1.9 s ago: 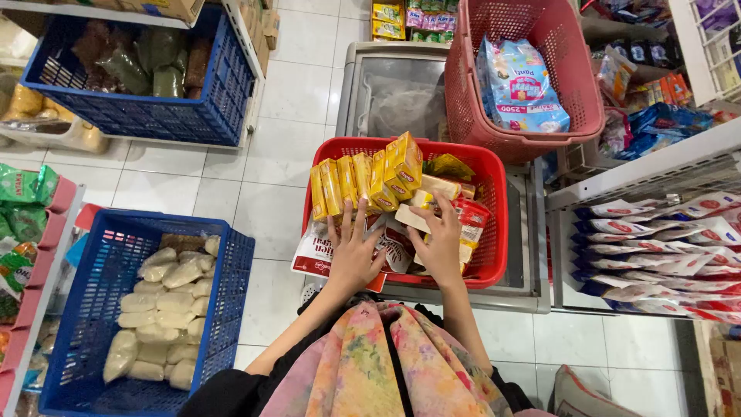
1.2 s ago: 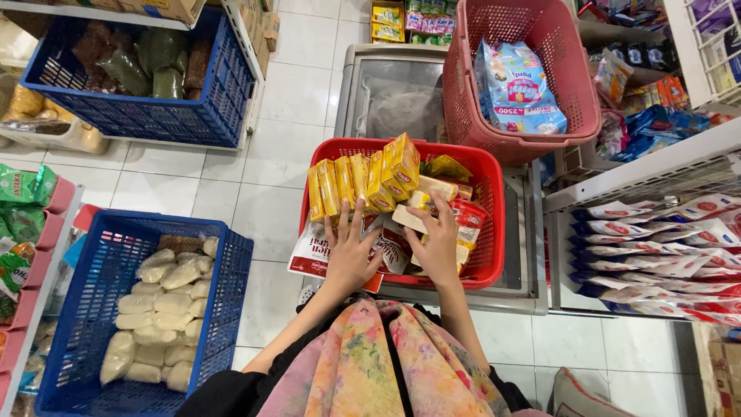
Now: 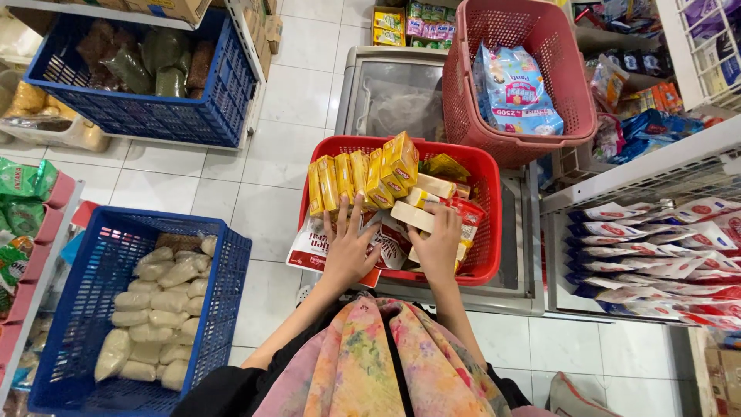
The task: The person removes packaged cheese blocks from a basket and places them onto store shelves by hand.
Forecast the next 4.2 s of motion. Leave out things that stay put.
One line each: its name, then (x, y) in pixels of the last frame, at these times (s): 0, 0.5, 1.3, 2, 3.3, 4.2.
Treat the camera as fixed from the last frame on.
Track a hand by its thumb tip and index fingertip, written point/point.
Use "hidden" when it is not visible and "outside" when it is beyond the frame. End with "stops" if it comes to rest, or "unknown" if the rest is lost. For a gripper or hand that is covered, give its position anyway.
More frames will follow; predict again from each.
red and yellow cheese box: (413, 217) (401, 231) (272, 363) outside outside outside
left hand: (380, 246)/(377, 224) (365, 259)/(365, 218) (261, 382)/(285, 332) outside outside outside
right hand: (411, 227)/(427, 207) (420, 237)/(431, 221) outside/(234, 368) outside outside outside

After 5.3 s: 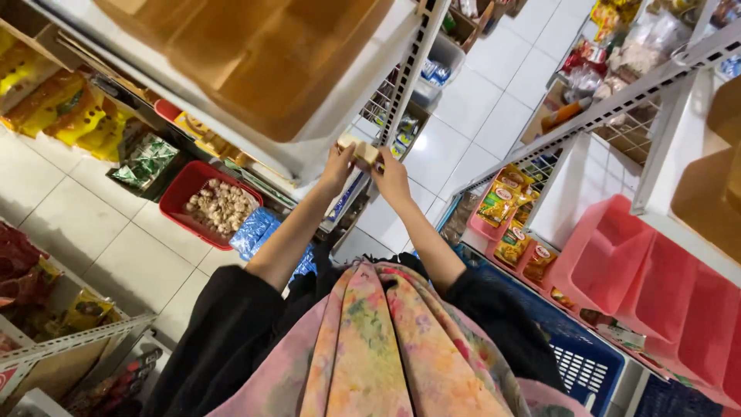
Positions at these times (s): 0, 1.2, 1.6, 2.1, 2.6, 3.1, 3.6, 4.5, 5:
red and yellow cheese box: (358, 151) (366, 112) stops
left hand: (355, 136)/(353, 132) (366, 252)/(377, 247) (386, 373)/(398, 371) outside outside outside outside outside outside
right hand: (372, 168)/(377, 150) (411, 320)/(422, 311) outside outside outside outside outside outside outside

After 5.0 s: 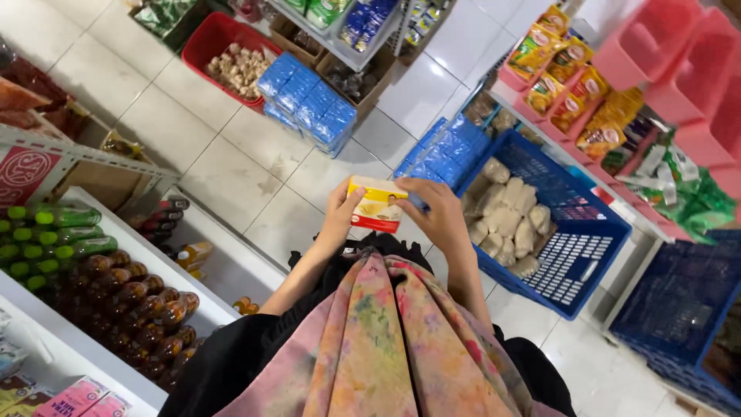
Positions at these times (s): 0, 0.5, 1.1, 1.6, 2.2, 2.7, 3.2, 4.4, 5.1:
red and yellow cheese box: (376, 204) (382, 70) outside outside outside stops
left hand: (360, 191)/(369, 187) (367, 70)/(365, 67) outside outside (420, 45)/(436, 19) (458, 234)/(481, 240) outside outside outside
right hand: (398, 202)/(402, 183) (394, 79)/(402, 67) outside outside (431, 128)/(454, 128) (438, 283)/(457, 287) outside outside outside

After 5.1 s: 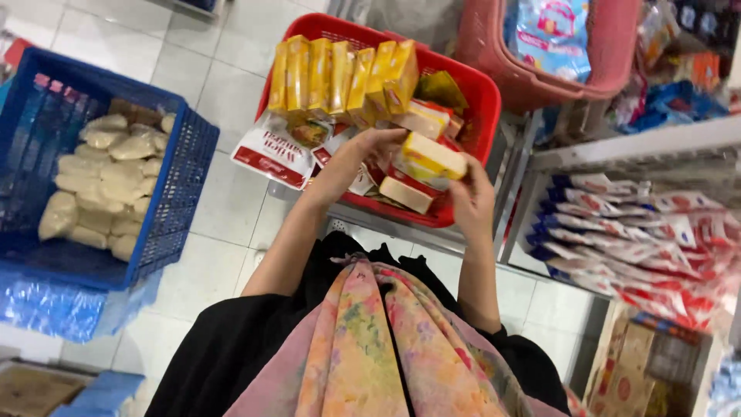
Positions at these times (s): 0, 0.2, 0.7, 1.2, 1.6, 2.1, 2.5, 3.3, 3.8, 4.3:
red and yellow cheese box: (431, 162) (400, 174) (205, 257) outside outside outside outside outside outside outside
left hand: (373, 132)/(402, 134) (359, 170)/(371, 139) (186, 256)/(195, 240) outside outside outside outside outside outside outside
right hand: (451, 179)/(458, 153) (439, 170)/(428, 144) (178, 304)/(162, 251) outside outside outside outside outside outside outside

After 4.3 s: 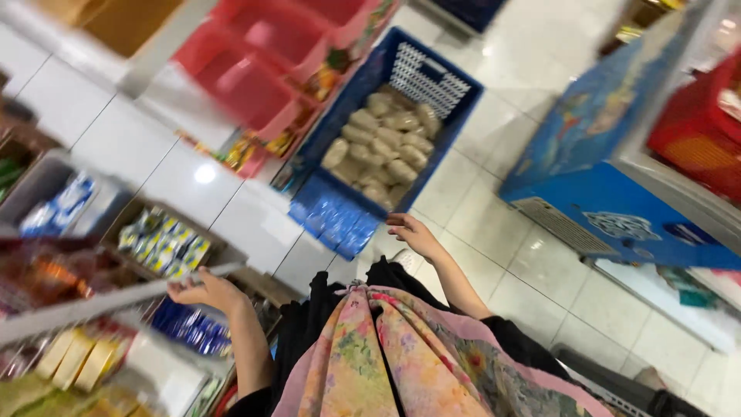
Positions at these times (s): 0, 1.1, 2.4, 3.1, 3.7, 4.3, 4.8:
red and yellow cheese box: outside outside outside outside (711, 43) (536, 150) (503, 273)
left hand: (203, 265)/(165, 274) (572, 154)/(578, 143) (724, 80)/(739, 75) outside (707, 13)/(730, 30) (540, 157)/(519, 140) (498, 309)/(477, 289)
right hand: (391, 226)/(385, 212) (604, 158)/(603, 147) outside outside (716, 68)/outside (559, 125)/(530, 129) (555, 331)/(521, 325)

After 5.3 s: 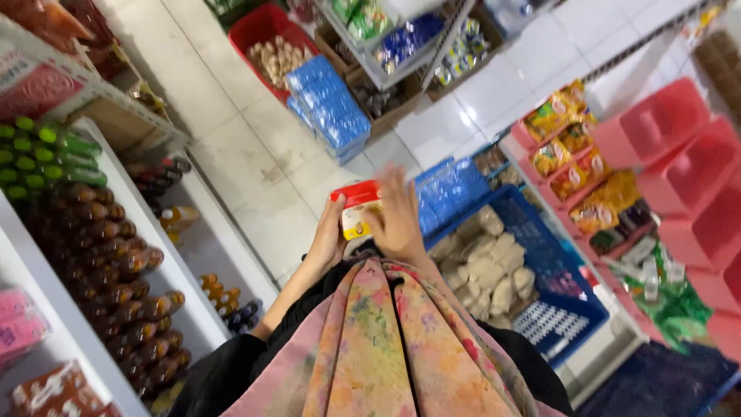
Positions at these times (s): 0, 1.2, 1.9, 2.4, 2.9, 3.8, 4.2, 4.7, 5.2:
red and yellow cheese box: (359, 210) outside outside outside outside hidden hidden hidden hidden
left hand: (339, 196)/(352, 188) outside outside outside (438, 2)/outside (370, 310)/(387, 330) (394, 405)/outside outside outside
right hand: (367, 212)/(381, 174) (425, 0)/outside outside outside (445, 18)/(463, 16) (326, 346)/(338, 356) outside outside outside

